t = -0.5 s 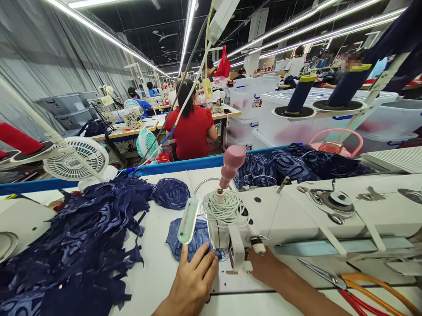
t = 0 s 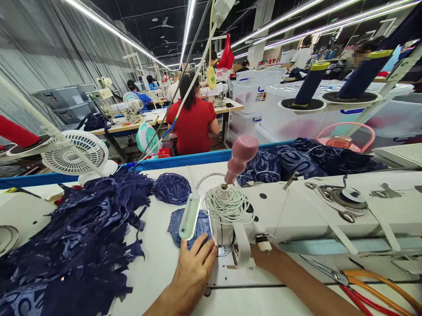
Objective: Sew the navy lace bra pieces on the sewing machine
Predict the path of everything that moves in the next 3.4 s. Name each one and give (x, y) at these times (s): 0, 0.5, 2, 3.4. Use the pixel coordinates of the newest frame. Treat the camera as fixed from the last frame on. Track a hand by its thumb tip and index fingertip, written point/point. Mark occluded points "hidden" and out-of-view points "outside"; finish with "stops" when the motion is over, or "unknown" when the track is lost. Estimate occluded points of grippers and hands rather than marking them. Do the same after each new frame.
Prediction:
left hand: (211, 252)/(215, 254) (205, 252)/(218, 246) (199, 256)/(217, 243) (199, 258)/(219, 249)

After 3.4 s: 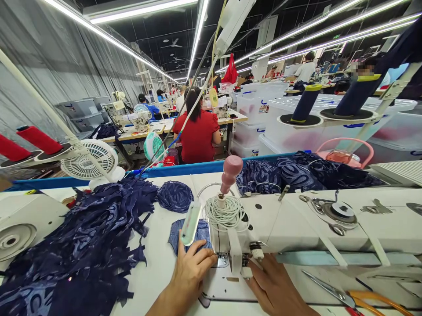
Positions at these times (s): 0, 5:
navy lace bra piece: (189, 237) (174, 196)
left hand: (199, 267)/(219, 259) outside/(202, 311)

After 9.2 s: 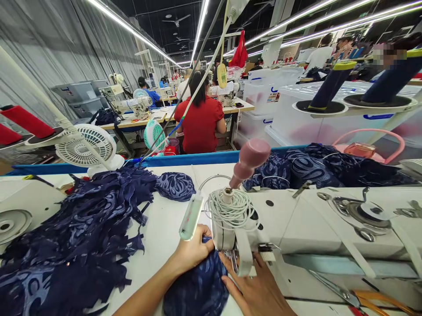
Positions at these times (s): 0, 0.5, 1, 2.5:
right hand: (228, 274)/(222, 254) (257, 262)/(244, 264) (239, 268)/(222, 255) (246, 264)/(237, 270)

